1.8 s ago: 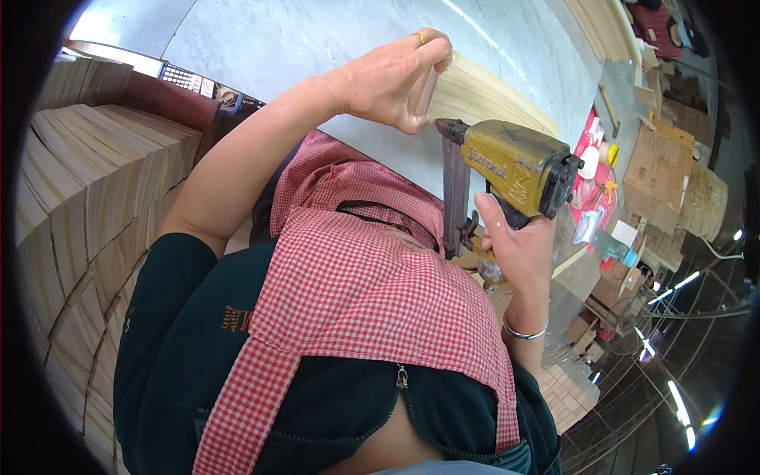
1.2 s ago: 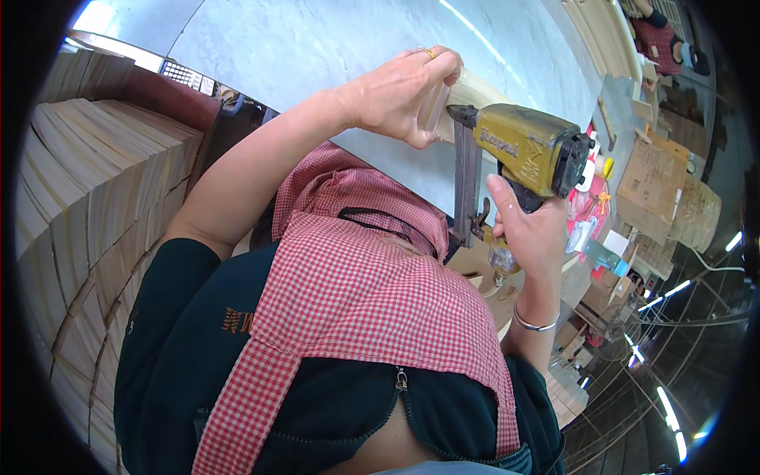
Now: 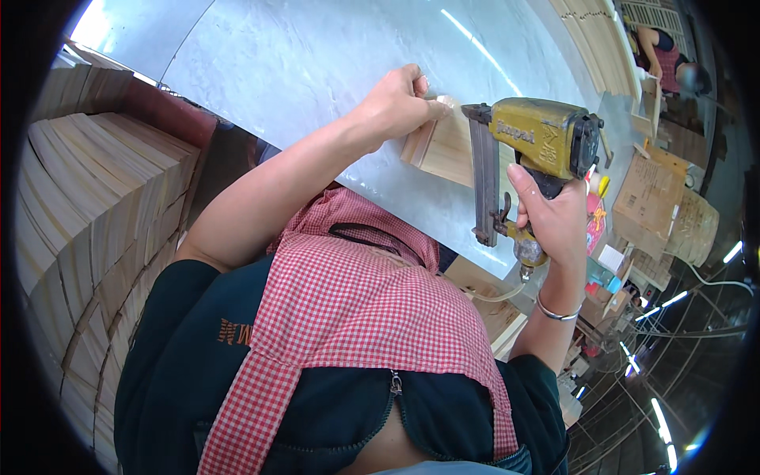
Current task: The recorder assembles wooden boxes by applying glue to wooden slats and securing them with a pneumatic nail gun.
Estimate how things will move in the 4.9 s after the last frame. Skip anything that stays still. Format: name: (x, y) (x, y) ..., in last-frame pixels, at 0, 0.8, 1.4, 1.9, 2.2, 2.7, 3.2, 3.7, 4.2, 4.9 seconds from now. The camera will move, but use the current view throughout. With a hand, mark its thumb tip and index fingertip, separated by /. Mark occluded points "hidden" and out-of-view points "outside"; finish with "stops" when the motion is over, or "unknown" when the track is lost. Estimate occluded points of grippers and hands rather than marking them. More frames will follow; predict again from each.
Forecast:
yellow pneumatic nail gun: (532, 145) (579, 180) (576, 186) (582, 184) (580, 252) (546, 249) hidden hidden hidden hidden
wooden box with base: (455, 145) (489, 161) (482, 154) (484, 157) (503, 153) (410, 41) outside hidden hidden hidden
left hand: (440, 110)/(421, 104) (473, 167)/(489, 116) (466, 179)/(498, 138) (465, 181)/(499, 140) (477, 172)/(504, 128) (345, 76)/(341, 40) (358, 168)/(366, 155) unknown
right hand: (514, 169)/(518, 174) (547, 192)/(549, 198) (547, 196)/(549, 195) (554, 197)/(555, 203) (554, 256)/(563, 253) (530, 256)/(547, 252) (475, 157)/(490, 141) (476, 150)/(486, 142) (470, 123)/(471, 119) (465, 157)/(478, 142)

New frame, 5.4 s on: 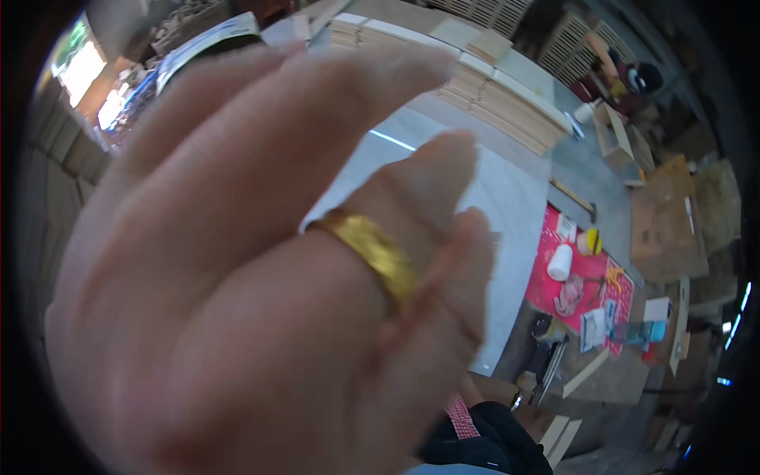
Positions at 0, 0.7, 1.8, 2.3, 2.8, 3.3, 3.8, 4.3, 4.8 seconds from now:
grooved wooden slat: hidden hidden (436, 115) (392, 218) (405, 210) (393, 221) (387, 235) (370, 249) (361, 263)
grooved wooden slat: hidden hidden (436, 117) (394, 223) (404, 216) (393, 227) (387, 243) (372, 260) (379, 251)
grooved wooden slat: hidden hidden (433, 120) (393, 225) (402, 219) (391, 230) (386, 246) (391, 227) (391, 227)
grooved wooden slat: hidden hidden (435, 120) (393, 227) (401, 222) (390, 234) (402, 209) stops
grooved wooden slat: hidden hidden (436, 120) (393, 230) (400, 225) (411, 193) stops
left hand: (317, 282)/(327, 265) (351, 226)/(362, 208) (365, 55)/(373, 68) (327, 231)/(330, 219) (290, 171)/(306, 151) (281, 182)/(294, 159) (274, 211)/(280, 176) (264, 222)/(268, 193) (262, 234)/(265, 208)
right hand: (410, 277)/(421, 263) (508, 123)/(517, 92) (467, 155)/(486, 145) (464, 269)/(473, 247) (477, 263)/(482, 239) (469, 273)/(478, 252) (453, 300)/(473, 278) (441, 317)/(463, 301) (487, 327)/(502, 321)

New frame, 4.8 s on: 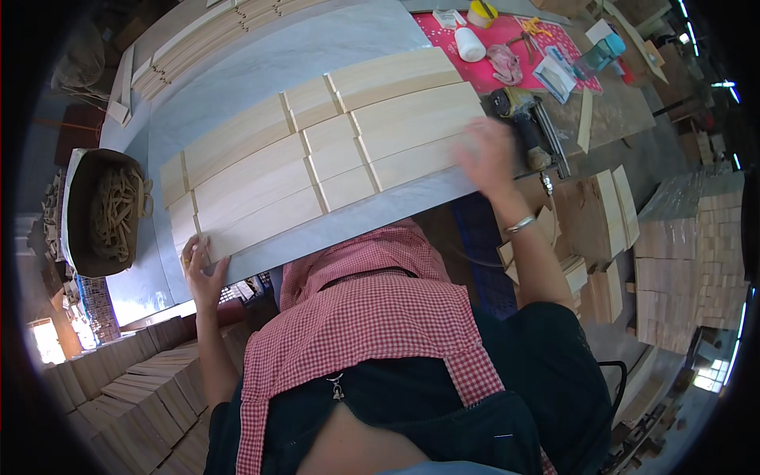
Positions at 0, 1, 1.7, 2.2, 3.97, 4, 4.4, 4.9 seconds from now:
grooved wooden slat: (322, 199) (314, 212) (329, 212) (336, 212) (317, 203) (317, 199) (315, 178) (315, 178)
grooved wooden slat: (311, 170) (311, 170) (310, 176) (317, 178) (303, 151) stops
grooved wooden slat: (303, 144) (303, 144) (303, 144) (308, 151) (294, 125) stops
grooved wooden slat: (291, 122) (291, 122) (291, 122) (291, 122) (291, 120) (291, 116) (288, 101) (288, 101)
grooved wooden slat: (284, 102) (284, 102) (284, 102) (284, 102) (284, 97) (284, 93) (282, 82) (282, 82)
left hand: (226, 259)/(209, 239) (190, 249)/(174, 247) (187, 223)/(173, 227) (179, 202)/(166, 203) (319, 218)/(297, 168) (319, 214)/(296, 165) unknown
right hand: (460, 146)/(466, 130) (486, 133)/(490, 130) (479, 107)/(480, 108) (462, 85)/(467, 82) (327, 90)/(330, 74) (327, 88)/(330, 73) (383, 48)/(390, 30) (463, 37)/(481, 39)

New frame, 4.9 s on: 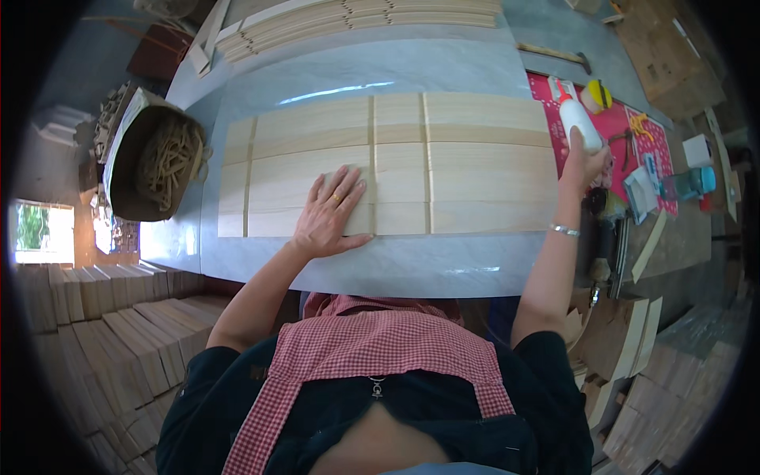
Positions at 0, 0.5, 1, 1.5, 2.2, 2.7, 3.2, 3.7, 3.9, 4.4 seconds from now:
white glue bottle with red nozzle: (577, 121) (466, 110) (481, 209) (468, 186) (430, 157) (434, 243) (318, 127) (295, 131) (294, 169) (294, 223)
right hand: (571, 127)/(588, 133) (466, 106)/(488, 112) (486, 209)/(506, 207) (478, 181)/(488, 178) (427, 157)/(451, 156) (443, 244)/(460, 237) (309, 124)/(334, 119) (284, 129)/(310, 123) (282, 168)/(308, 157) (286, 223)/(307, 207)

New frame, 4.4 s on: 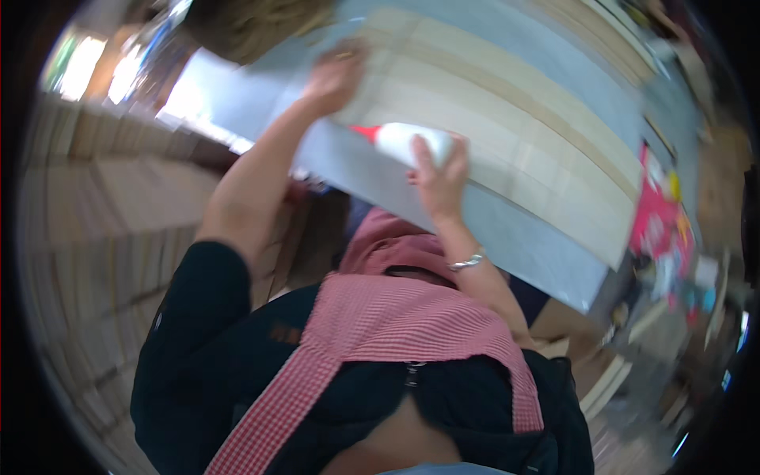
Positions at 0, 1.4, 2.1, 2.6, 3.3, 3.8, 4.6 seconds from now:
white glue bottle with red nozzle: (411, 144) (653, 200) (651, 234) (646, 261) (650, 286) (657, 184) (649, 187)
grooved wooden slat: (475, 169) (475, 169) (475, 169) (475, 169) (475, 169) (475, 169) (495, 160)
left hand: (357, 70)/(360, 54) (574, 185)/(584, 142) (575, 182)/(585, 139) (561, 236)/(588, 196) (561, 235)/(586, 194) (446, 192)/(463, 135) (351, 118)/(332, 69)
right hand: (415, 140)/(435, 134) (660, 199)/(652, 206) (657, 230)/(651, 235) (652, 257)/(646, 259) (656, 282)/(646, 282) (647, 183)/(654, 190) (573, 228)/(588, 205)

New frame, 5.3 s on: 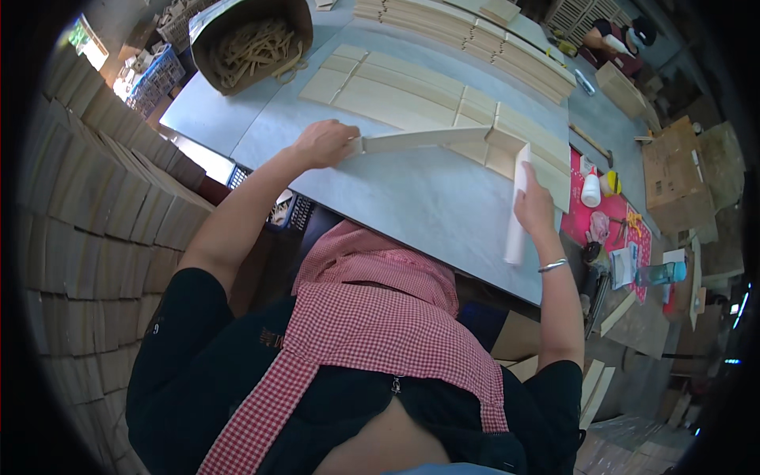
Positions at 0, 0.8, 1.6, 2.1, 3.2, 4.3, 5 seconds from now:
grooved wooden slat: (475, 138) (393, 180) (356, 147) (367, 156) (378, 170) (414, 183) (415, 168)
tan rubber band: hidden hidden (271, 68) (258, 67) (344, 145) hidden hidden
left hand: (346, 146)/(352, 139) (366, 152)/(365, 134) (359, 201)/(366, 154) (363, 206)/(371, 154) (353, 196)/(361, 142) (338, 187)/(340, 148) (332, 179)/(335, 178)
right hand: (524, 189)/(528, 186) (417, 206)/(424, 200) (350, 173)/(338, 158) (258, 55)/(262, 58) (374, 156)/(380, 159) (493, 218)/(499, 203) (487, 221)/(485, 216)

